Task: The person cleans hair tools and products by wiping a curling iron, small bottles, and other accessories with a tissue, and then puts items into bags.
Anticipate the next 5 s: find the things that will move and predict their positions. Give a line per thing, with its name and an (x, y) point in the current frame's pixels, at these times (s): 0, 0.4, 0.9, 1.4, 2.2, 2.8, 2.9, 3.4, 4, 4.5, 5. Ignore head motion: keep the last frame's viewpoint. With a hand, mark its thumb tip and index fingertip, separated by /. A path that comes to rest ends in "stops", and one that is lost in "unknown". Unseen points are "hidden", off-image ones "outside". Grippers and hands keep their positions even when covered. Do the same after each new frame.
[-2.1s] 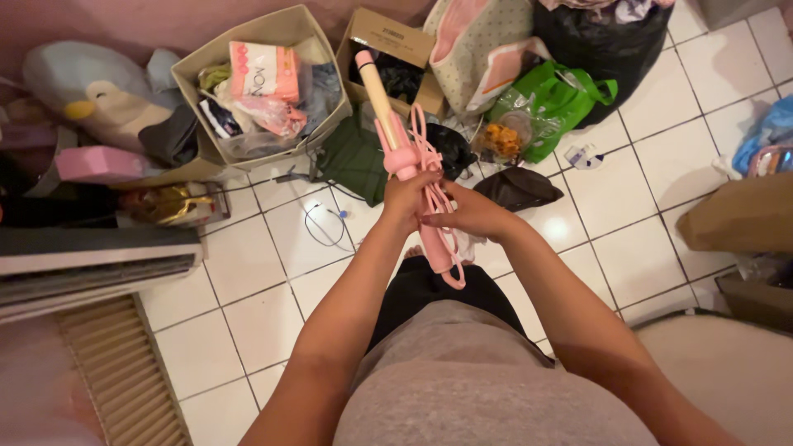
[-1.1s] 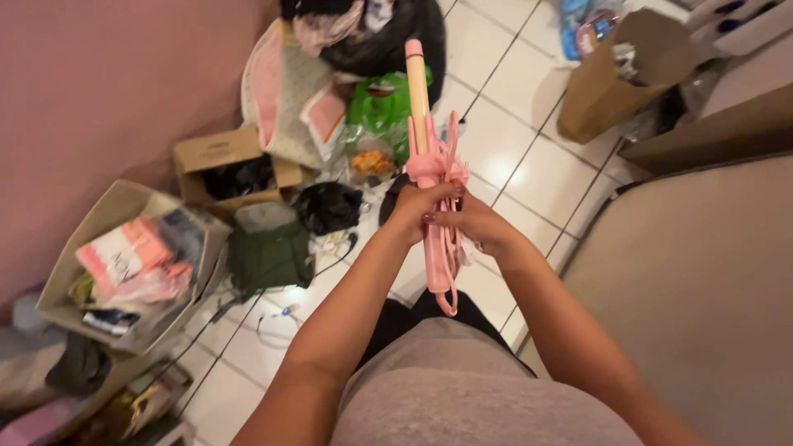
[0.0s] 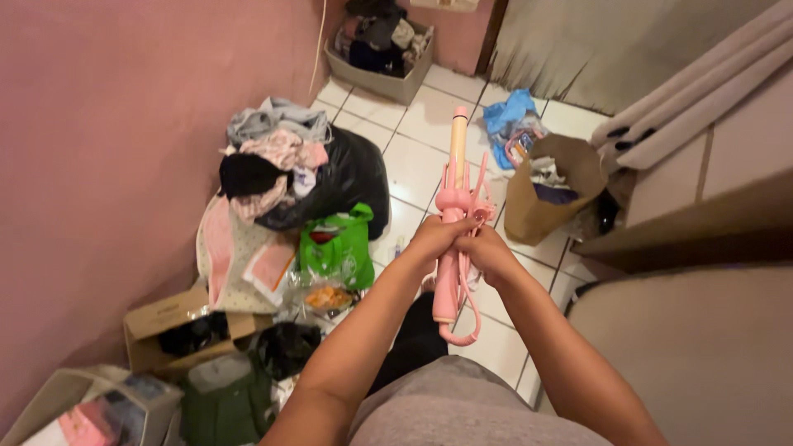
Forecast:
pink curling iron with cord: (454, 208) (435, 103) (413, 16) outside outside outside outside outside outside outside outside
left hand: (478, 218)/(474, 228) (459, 101)/(461, 106) (431, 15)/(434, 22) outside outside outside outside outside outside outside outside
right hand: (457, 242)/(447, 229) (444, 134)/(437, 135) (420, 45)/(413, 48) outside outside outside outside outside outside outside outside

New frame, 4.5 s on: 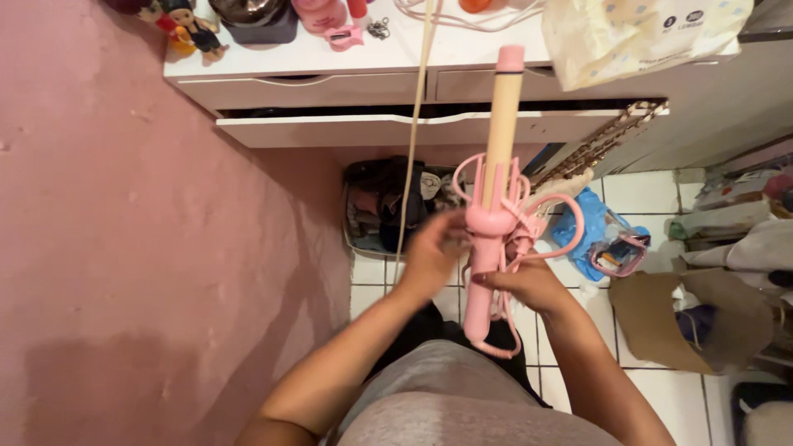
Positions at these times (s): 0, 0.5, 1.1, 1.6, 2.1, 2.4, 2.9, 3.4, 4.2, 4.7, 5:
pink curling iron with cord: (491, 217) (476, 197) (534, 204) (609, 197) (628, 180) (602, 187) (588, 210) (588, 186) (462, 135) (433, 124) (432, 121)
wide white drawer: (440, 126) (437, 126) (438, 137) (443, 161) (435, 168) (432, 166) (434, 160) stops
left hand: (479, 240)/(471, 210) (415, 125)/(410, 129) (423, 131)/(418, 142) (413, 177)/(415, 178) (416, 193)/(419, 193) (416, 194)/(418, 193) (415, 193)/(419, 190) (415, 193)/(415, 190) (399, 191)/(407, 202) (369, 191)/(401, 207) (381, 182)/(414, 200)
right hand: (479, 281)/(481, 235) (456, 260)/(487, 201) (510, 267)/(521, 212) (572, 263)/(596, 197) (642, 229)/(658, 212) (636, 231)/(654, 195) (623, 253)/(638, 219) (607, 225)/(627, 207) (481, 158)/(484, 133) (457, 134)/(446, 106) (456, 126)/(441, 97)

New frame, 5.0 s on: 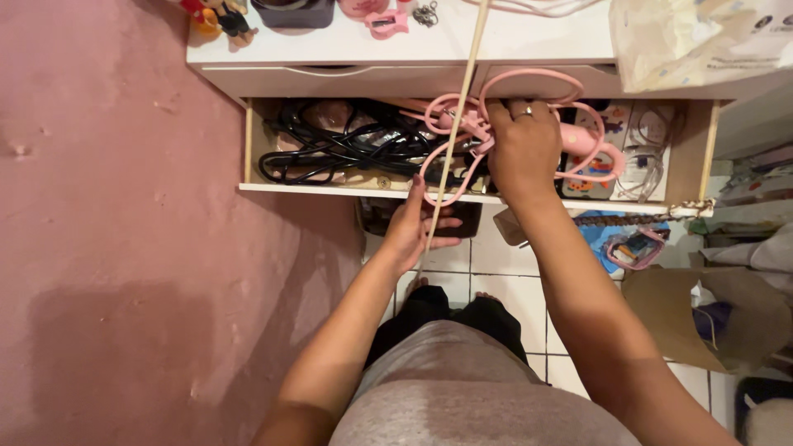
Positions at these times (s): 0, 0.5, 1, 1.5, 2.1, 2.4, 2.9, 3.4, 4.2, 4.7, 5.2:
pink curling iron with cord: (477, 121) (481, 125) (477, 124) (486, 128) (486, 123) (483, 126) (474, 119) (501, 99) (501, 99) (501, 99) (490, 111)
wide white drawer: (476, 161) (476, 161) (476, 161) (476, 161) (476, 161) (476, 161) (476, 161) (469, 157) (480, 138) (478, 147) (476, 156)
left hand: (414, 182)/(446, 200) (442, 209)/(436, 211) (437, 187)/(427, 205) (441, 183)/(430, 194) (451, 188)/(424, 193) (415, 181)/(429, 174) (413, 179)/(429, 174) (444, 186)/(420, 172) (439, 148)/(425, 154) (445, 168)/(422, 161) (444, 176)/(423, 166)
right hand: (502, 127)/(489, 95) (496, 173)/(512, 116) (481, 188)/(485, 121) (508, 122)/(526, 76) (514, 128)/(530, 105) (495, 136)/(508, 94) (480, 129)/(498, 98) (507, 163)/(527, 124) (524, 151)/(555, 134) (546, 143)/(558, 105) (547, 122)/(560, 127)

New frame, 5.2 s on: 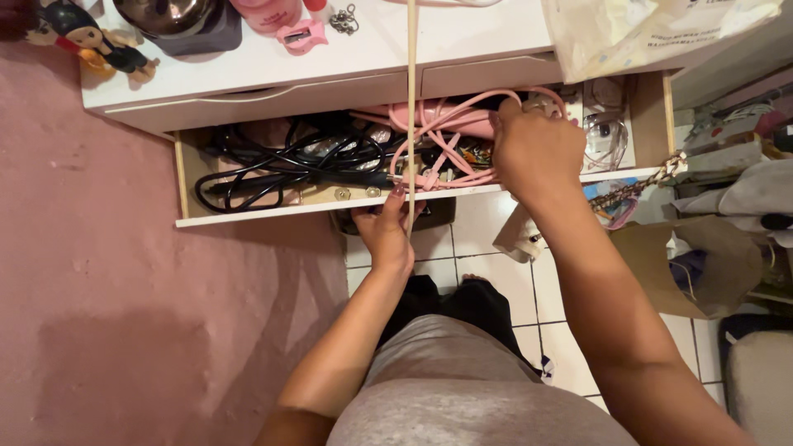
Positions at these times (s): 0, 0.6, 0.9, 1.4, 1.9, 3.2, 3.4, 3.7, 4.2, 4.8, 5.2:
pink curling iron with cord: (436, 116) (458, 106) (458, 106) (458, 106) (458, 106) (458, 106) (458, 106) (458, 106) hidden hidden hidden
wide white drawer: (429, 164) (428, 165) (424, 153) (428, 141) (425, 137) (409, 116) (409, 116) (409, 116) (409, 116) hidden hidden
crumpled white tissue: hidden hidden hidden hidden hidden (513, 222) (526, 223) (580, 223) (738, 265) outside outside
left hand: (399, 189)/(378, 179) (400, 184)/(379, 178) (389, 160)/(371, 165) (393, 139)/(375, 151) (392, 138)/(380, 143) (484, 234)/(459, 212) (525, 242)/(513, 212) (576, 220)/(572, 213) (737, 259)/(729, 248) outside outside
right hand: (496, 120)/(511, 124) (474, 188)/(501, 145) (455, 174)/(500, 139) (454, 153)/(484, 123) (498, 146)/(542, 108) (565, 183)/(536, 206) (556, 211)/(539, 201) (579, 238)/(584, 212) (768, 274)/(758, 262) outside outside

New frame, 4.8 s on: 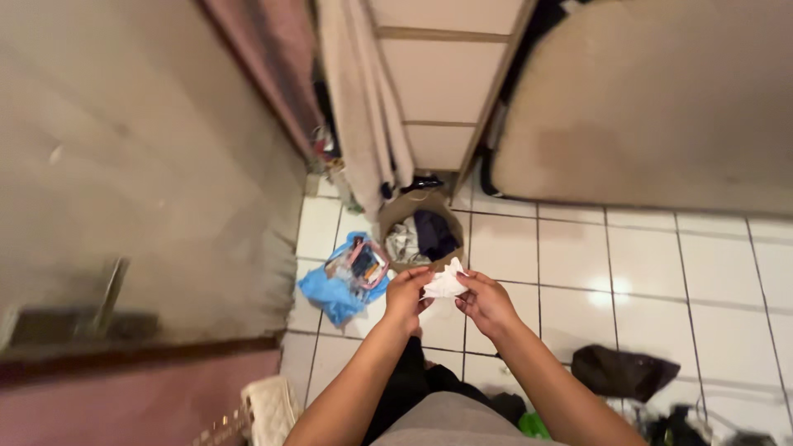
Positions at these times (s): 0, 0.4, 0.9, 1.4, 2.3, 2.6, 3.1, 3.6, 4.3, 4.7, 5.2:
crumpled white tissue: (445, 281) (521, 239) (659, 291) outside outside outside outside outside outside outside outside
left hand: (431, 275)/(428, 269) (494, 208)/(504, 215) (660, 280)/(661, 272) outside outside outside outside outside outside outside outside
right hand: (462, 276)/(459, 273) (540, 247)/(536, 239) (670, 297)/(668, 294) outside outside outside outside outside outside outside outside

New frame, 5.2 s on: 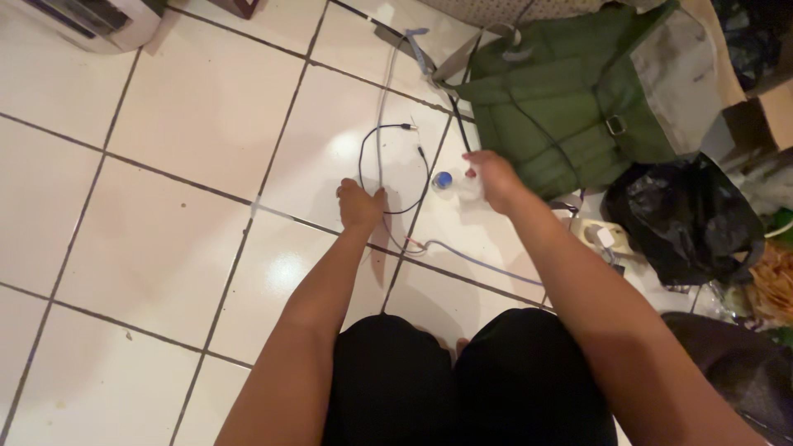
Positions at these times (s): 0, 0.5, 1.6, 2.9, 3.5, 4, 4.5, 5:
crumpled white tissue: (471, 183) (482, 191) (457, 124) hidden hidden hidden hidden hidden
left hand: (378, 194)/(356, 188) (455, 201)/(457, 176) (465, 133)/(488, 129) unknown
right hand: (463, 159)/(465, 158) (474, 183)/(485, 153) (464, 164)/(452, 151) unknown

